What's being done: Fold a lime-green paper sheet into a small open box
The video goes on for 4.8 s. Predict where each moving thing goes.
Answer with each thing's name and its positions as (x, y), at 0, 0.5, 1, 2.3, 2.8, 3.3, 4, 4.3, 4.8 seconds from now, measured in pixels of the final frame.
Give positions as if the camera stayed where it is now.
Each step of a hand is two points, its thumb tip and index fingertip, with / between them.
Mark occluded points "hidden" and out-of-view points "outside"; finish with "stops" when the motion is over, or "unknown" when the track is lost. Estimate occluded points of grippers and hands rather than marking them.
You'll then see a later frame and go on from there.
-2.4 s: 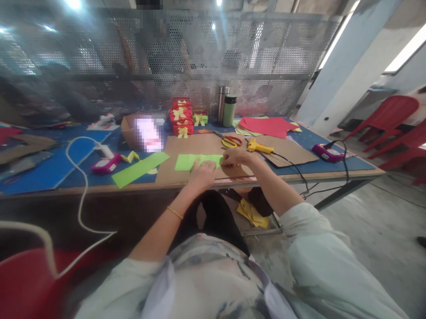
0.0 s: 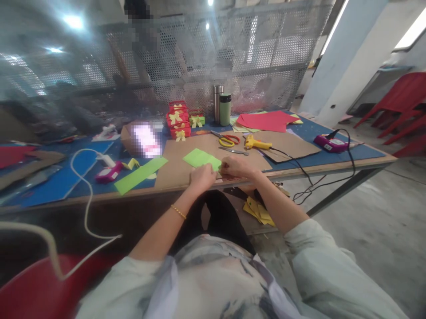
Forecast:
left hand: (215, 172)/(212, 176) (206, 175)/(207, 178) (201, 174)/(202, 178) (207, 174)/(204, 179) (208, 174)/(204, 179) (204, 176)/(204, 180) (206, 174)/(203, 179) (204, 175)/(204, 177) (214, 183)/(214, 178)

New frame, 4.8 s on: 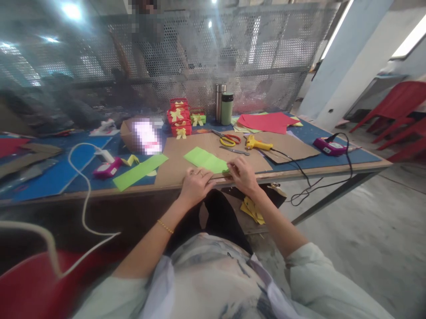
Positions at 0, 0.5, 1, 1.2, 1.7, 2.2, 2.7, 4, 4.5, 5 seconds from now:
left hand: (215, 182)/(215, 177) (215, 181)/(214, 177) (214, 183)/(214, 175) (214, 185)/(215, 176) (217, 187)/(216, 174) (200, 180)/(196, 166) (203, 188)/(199, 176) (199, 170)/(200, 174) stops
right hand: (229, 165)/(225, 166) (226, 172)/(229, 178) (211, 183)/(214, 178) (211, 186)/(213, 178) (216, 182)/(214, 172) (212, 184)/(214, 173) (214, 170)/(213, 161) (210, 185)/(206, 180) stops

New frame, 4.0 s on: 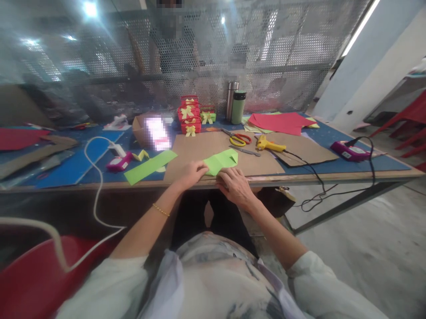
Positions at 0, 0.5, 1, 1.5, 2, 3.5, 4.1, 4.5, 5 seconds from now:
left hand: (207, 168)/(208, 172) (207, 167)/(207, 171) (206, 168)/(207, 170) (207, 167)/(207, 170) (207, 167)/(207, 170) (205, 167)/(206, 168) (204, 167)/(206, 168) (205, 166)/(206, 169) (209, 178)/(208, 177)

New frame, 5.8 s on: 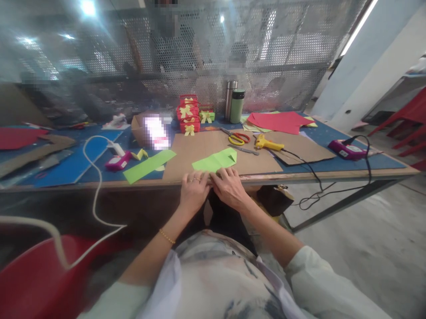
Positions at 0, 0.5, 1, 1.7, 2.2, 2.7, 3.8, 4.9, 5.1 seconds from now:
left hand: (208, 184)/(208, 173) (208, 185)/(209, 174) (209, 185)/(209, 174) (210, 185)/(210, 173) (207, 176)/(205, 177) (210, 173)/(202, 177) (207, 174)/(201, 177) (200, 176)/(197, 175) (196, 176)/(193, 176)
right hand: (213, 181)/(211, 176) (218, 168)/(218, 173) (213, 175)/(220, 177) (209, 178)/(219, 176) (213, 178)/(219, 176) stops

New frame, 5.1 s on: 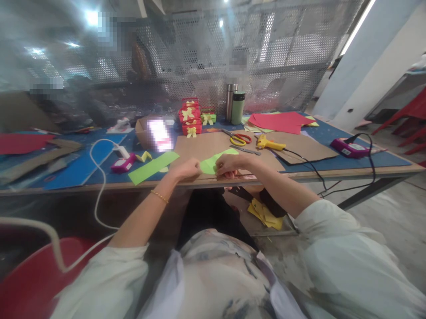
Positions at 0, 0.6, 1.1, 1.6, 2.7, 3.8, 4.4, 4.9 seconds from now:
left hand: (199, 176)/(197, 177) (209, 170)/(211, 171) (208, 170)/(212, 170) (208, 170)/(212, 171) (209, 176)/(212, 175) (212, 187)/(215, 174) (208, 183)/(204, 169) (212, 185)/(206, 170)
right hand: (218, 176)/(222, 176) (217, 177)/(221, 176) (215, 176)/(219, 178) (214, 179)/(218, 178) (219, 174)/(222, 174) (216, 171)/(221, 172) (232, 166)/(234, 168) (233, 167)/(230, 168)

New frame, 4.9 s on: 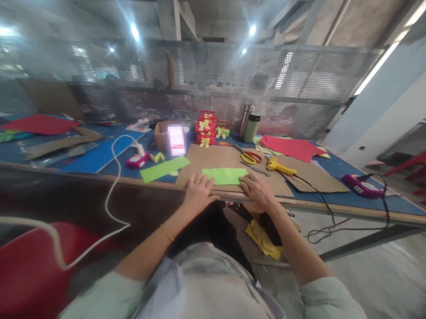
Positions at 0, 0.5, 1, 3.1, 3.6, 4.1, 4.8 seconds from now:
lime-green folded paper sheet: (224, 176) (222, 171) (220, 173) (215, 155) (220, 158) (215, 158) (215, 164)
left hand: (217, 196)/(215, 180) (214, 193)/(213, 177) (213, 193)/(212, 173) (208, 152)/(206, 147) (203, 155)/(204, 157) unknown
right hand: (242, 182)/(238, 182) (237, 179)/(238, 181) (226, 169)/(228, 168) (232, 152)/(230, 154) (237, 151)/(236, 158) (235, 153)/(236, 162) (236, 154)/(237, 161)

